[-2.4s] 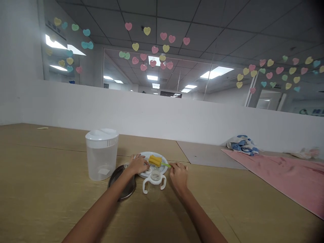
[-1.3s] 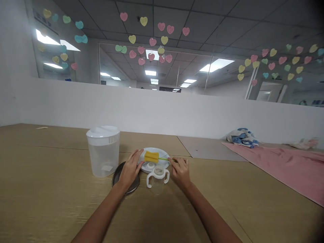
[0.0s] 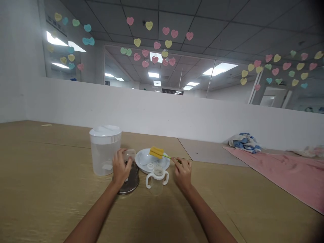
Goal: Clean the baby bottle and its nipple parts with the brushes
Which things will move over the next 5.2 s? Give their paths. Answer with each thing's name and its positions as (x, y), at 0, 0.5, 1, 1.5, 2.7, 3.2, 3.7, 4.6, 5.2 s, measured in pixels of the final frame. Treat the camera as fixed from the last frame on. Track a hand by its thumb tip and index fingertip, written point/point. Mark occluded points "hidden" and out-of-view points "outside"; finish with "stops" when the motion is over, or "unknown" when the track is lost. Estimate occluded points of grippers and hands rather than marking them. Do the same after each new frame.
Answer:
yellow sponge brush with green handle: (163, 155) (165, 158) (166, 160) (163, 163) (165, 160) (167, 158) (165, 157) stops
clear dome bottle cap: (129, 155) (131, 161) (133, 164) hidden (129, 166) (129, 166) (129, 166) hidden hidden
clear silicone nipple with straw: hidden hidden hidden hidden hidden hidden (150, 154) (131, 163) hidden
left hand: (130, 156)/(128, 150) (132, 161)/(131, 157) (133, 163)/(134, 154) (142, 167)/(147, 165) (150, 165)/(152, 168) (154, 166)/(155, 169) (151, 156)/(154, 157) (132, 157)/(131, 161) (134, 170)/(137, 167)

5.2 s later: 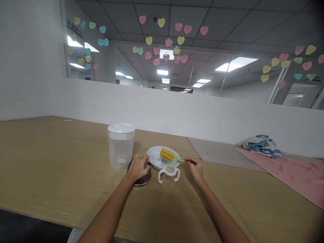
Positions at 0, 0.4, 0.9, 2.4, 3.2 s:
yellow sponge brush with green handle: (174, 158) (173, 162) (165, 160) (172, 158) (171, 155)
white screw ring: (158, 161) (158, 161) hidden (157, 156) (146, 154)
left hand: (146, 166)/(149, 163) (148, 168)/(148, 168) (150, 160)/(152, 160) (158, 162)/(158, 160) (151, 154)/(149, 151)
right hand: (186, 160)/(184, 160) (188, 162)/(184, 162) (182, 165)/(175, 163) (189, 163)/(184, 160) (187, 161)/(183, 160)

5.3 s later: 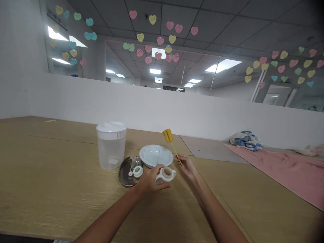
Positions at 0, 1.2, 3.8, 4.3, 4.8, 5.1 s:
yellow sponge brush with green handle: (172, 142) (158, 160) (177, 165) stops
clear baby bottle with white handles: (164, 177) (146, 161) (164, 176) (161, 175) stops
left hand: (169, 186)/(166, 169) (150, 160)/(157, 155) (168, 184)/(168, 165) (168, 183)/(167, 165) unknown
right hand: (178, 159)/(177, 155) (173, 166)/(165, 160) unknown

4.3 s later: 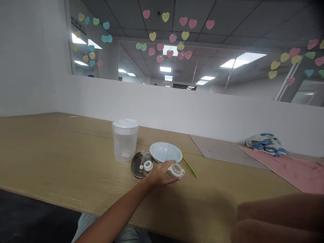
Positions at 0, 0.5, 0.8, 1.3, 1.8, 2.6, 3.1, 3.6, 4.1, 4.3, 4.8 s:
clear silicone nipple with straw: (142, 158) (142, 158) (142, 158) (144, 157) (145, 158) (159, 152) (160, 151) (160, 151) (160, 154) stops
thin wire straw brush: (167, 152) (167, 152) (172, 150) (168, 151) (174, 134) (180, 127) (168, 135) (165, 139) (162, 147) hidden hidden

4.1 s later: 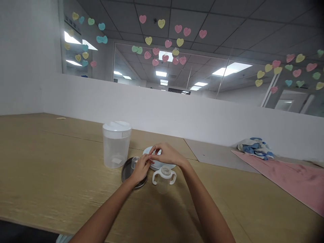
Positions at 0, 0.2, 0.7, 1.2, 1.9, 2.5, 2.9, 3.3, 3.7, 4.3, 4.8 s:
right hand: (150, 157)/(152, 160) (149, 147)/(153, 159) (151, 147)/(151, 160) (147, 154)/(150, 164) (149, 168)/(144, 166) (149, 162)/(149, 164) (149, 156)/(148, 163) (148, 159)/(149, 165) (149, 155)/(150, 157) (152, 150)/(150, 151) (160, 140)/(157, 142)

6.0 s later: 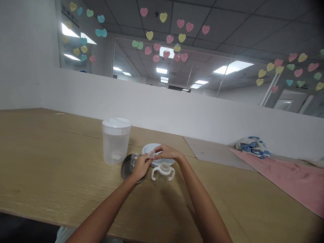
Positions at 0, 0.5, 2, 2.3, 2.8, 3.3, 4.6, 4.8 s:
clear silicone nipple with straw: (151, 155) (157, 153) (167, 155) (168, 159) hidden hidden (165, 161) (165, 160)
white screw ring: (142, 171) (142, 171) (143, 159) (144, 153) (150, 155) (149, 159) (164, 166) (164, 165)
left hand: (155, 157)/(156, 161) (145, 153)/(147, 153) (139, 156)/(141, 156) (139, 156)/(140, 154) (142, 160)/(144, 157) (140, 158)/(144, 159) (158, 176)/(158, 166) (158, 176)/(158, 166)
right hand: (155, 158)/(153, 155) (159, 154)/(157, 153) (167, 161)/(166, 156) (171, 169)/(168, 161) (146, 165)/(141, 151) (149, 167)/(147, 163) (165, 165)/(162, 161) (164, 165)/(162, 158)

